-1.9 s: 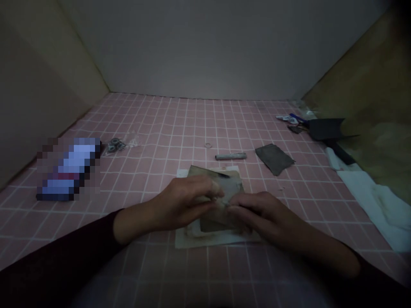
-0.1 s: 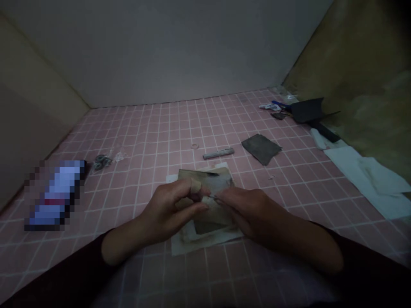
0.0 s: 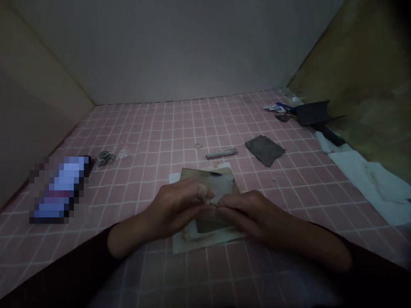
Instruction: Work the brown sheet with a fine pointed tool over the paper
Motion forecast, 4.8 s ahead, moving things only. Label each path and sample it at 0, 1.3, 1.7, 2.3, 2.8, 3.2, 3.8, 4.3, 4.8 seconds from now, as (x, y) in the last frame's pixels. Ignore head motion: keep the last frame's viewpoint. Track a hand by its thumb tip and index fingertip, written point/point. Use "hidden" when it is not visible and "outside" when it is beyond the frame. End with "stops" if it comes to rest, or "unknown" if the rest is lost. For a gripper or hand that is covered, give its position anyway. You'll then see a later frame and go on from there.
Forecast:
left hand: (208, 207)/(210, 203) (212, 214)/(214, 211) (210, 208)/(211, 203) (204, 204)/(208, 197) (204, 203)/(208, 195) (202, 203)/(206, 196) (202, 201)/(205, 193) (204, 205)/(207, 198) (206, 204)/(210, 201)
right hand: (224, 211)/(232, 225) (221, 215)/(227, 229) (223, 211)/(230, 223) (221, 209)/(230, 225) (226, 205)/(233, 219) (225, 208)/(233, 222) (227, 205)/(229, 216) (226, 208)/(229, 221) (224, 213)/(239, 228)

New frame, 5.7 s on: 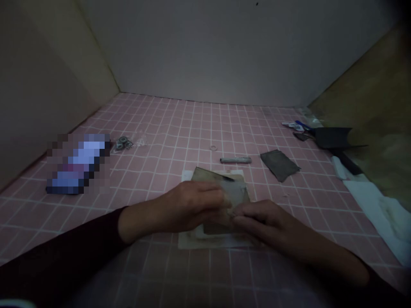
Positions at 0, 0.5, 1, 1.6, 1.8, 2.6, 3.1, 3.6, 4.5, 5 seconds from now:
thin gray pointed tool: hidden hidden hidden (231, 202) (228, 210) stops
left hand: (220, 209)/(224, 212) (223, 210)/(226, 212) (224, 213)/(226, 213) (224, 209)/(226, 203) (222, 210)/(225, 210) (225, 208)/(227, 204) (223, 205)/(227, 203) (220, 205)/(224, 201) (219, 204)/(224, 198) (221, 209)/(225, 207)
right hand: (234, 218)/(247, 238) (233, 219)/(249, 241) (234, 218)/(248, 239) (240, 212)/(235, 220) (235, 217)/(243, 233) (237, 215)/(243, 231) (235, 214)/(247, 235) (235, 215)/(245, 235) (238, 216)/(250, 235) (236, 220)/(251, 240)

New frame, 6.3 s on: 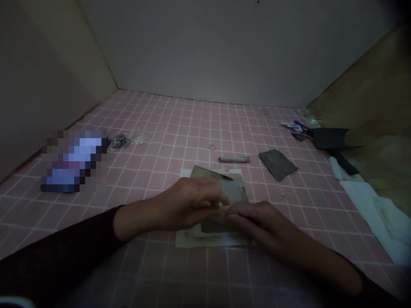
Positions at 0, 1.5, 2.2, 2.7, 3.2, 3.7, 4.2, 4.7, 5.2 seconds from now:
thin gray pointed tool: (225, 211) (228, 210) (226, 207) (229, 211) (229, 210) (229, 205) (229, 201) (228, 198) (229, 203)
left hand: (222, 211)/(224, 210) (220, 208)/(223, 207) (218, 205)/(222, 199) (215, 206)/(221, 202) (219, 208)/(225, 204) (221, 211)/(222, 213) (222, 207)/(225, 204) (220, 205)/(225, 200) (221, 209)/(222, 208)
right hand: (232, 217)/(242, 235) (234, 214)/(243, 234) (234, 215)/(240, 232) (236, 219)/(250, 237) (236, 218)/(248, 237) (235, 214)/(241, 232) (239, 210)/(233, 216) (244, 212)/(231, 215) (237, 213)/(235, 224)

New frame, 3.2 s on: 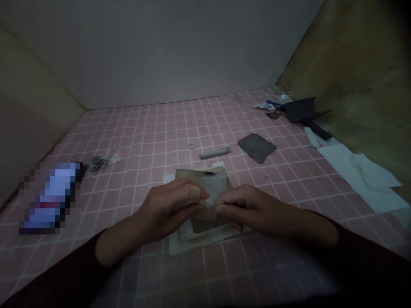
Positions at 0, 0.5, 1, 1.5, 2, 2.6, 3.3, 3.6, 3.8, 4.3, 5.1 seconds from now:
small cream ring: (202, 203) (204, 207) (202, 200) (203, 198) (204, 202) (201, 201) (197, 194) (202, 201) hidden hidden hidden
thin gray pointed tool: (211, 206) (212, 201) (212, 197) (211, 193) (212, 199) (210, 205) (207, 198) (210, 197) (211, 208) hidden hidden
left hand: (200, 207)/(205, 201) (202, 210)/(203, 212) (203, 205)/(205, 202) (201, 204)/(205, 197) (202, 207)/(203, 207) (198, 203)/(204, 199) (197, 201)/(201, 193) (200, 204)/(204, 197) (200, 205)/(206, 203) (201, 209)/(208, 207) (200, 207)/(207, 203)
right hand: (217, 212)/(233, 227) (216, 209)/(226, 225) (222, 203)/(219, 210) (228, 204)/(218, 209) (219, 207)/(220, 218) (214, 211)/(229, 226) (220, 205)/(226, 217) (219, 206)/(220, 215) (216, 214)/(230, 228) (215, 214)/(234, 230) (215, 215)/(225, 232)

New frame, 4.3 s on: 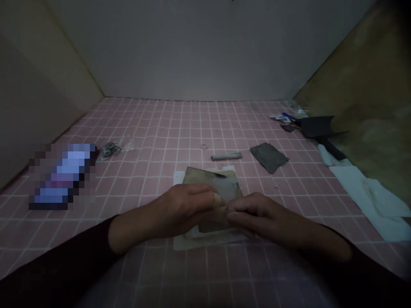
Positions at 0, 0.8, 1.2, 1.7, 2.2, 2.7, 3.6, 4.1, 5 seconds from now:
small cream ring: hidden hidden (213, 202) (212, 198) (212, 197) (214, 200) (217, 204) (212, 198) (205, 186)
thin gray pointed tool: hidden hidden (222, 207) (223, 204) (222, 200) (221, 198) (223, 202) (220, 199) (239, 180)
left hand: (213, 209)/(220, 208) (212, 207)/(221, 204) (211, 205)/(218, 199) (208, 202)/(216, 195) (209, 202)/(217, 195) (212, 204)/(219, 198) (214, 207)/(219, 203) (212, 203)/(216, 196) (205, 192)/(209, 183)
right hand: (227, 216)/(244, 235) (228, 217)/(235, 235) (229, 216)/(238, 232) (231, 213)/(243, 230) (231, 210)/(235, 226) (234, 209)/(232, 219) (229, 208)/(233, 222) (231, 208)/(232, 220) (238, 194)/(237, 203)

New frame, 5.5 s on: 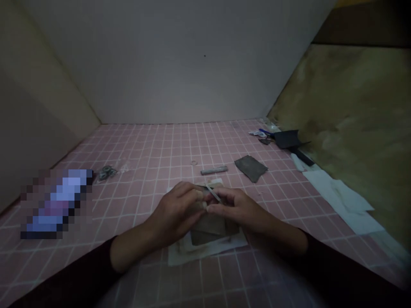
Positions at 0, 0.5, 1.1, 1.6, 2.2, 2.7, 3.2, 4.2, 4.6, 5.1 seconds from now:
small cream ring: (204, 205) (202, 209) (207, 193) (209, 201) (202, 214) (199, 213) (203, 214) (201, 213) (213, 198) (204, 206)
thin gray pointed tool: (213, 193) (206, 195) (210, 181) (216, 188) (213, 198) (208, 197) (212, 198) (211, 198) (221, 183) (211, 192)
left hand: (204, 210)/(209, 203) (203, 212)/(201, 214) (192, 209)/(200, 208) (215, 258)/(206, 243) (214, 263)/(204, 261) (215, 285)/(201, 269) (214, 291)/(203, 282) (214, 288)/(219, 272) (199, 227)/(203, 226) (197, 211)/(209, 201)
right hand: (206, 209)/(205, 206) (202, 211)/(204, 213) (211, 191)/(209, 197) (208, 202)/(208, 201) (202, 221)/(205, 216) (201, 222)/(197, 214) (203, 221)/(205, 213) (202, 214)/(200, 215) (213, 196)/(207, 202) (205, 206)/(203, 213)

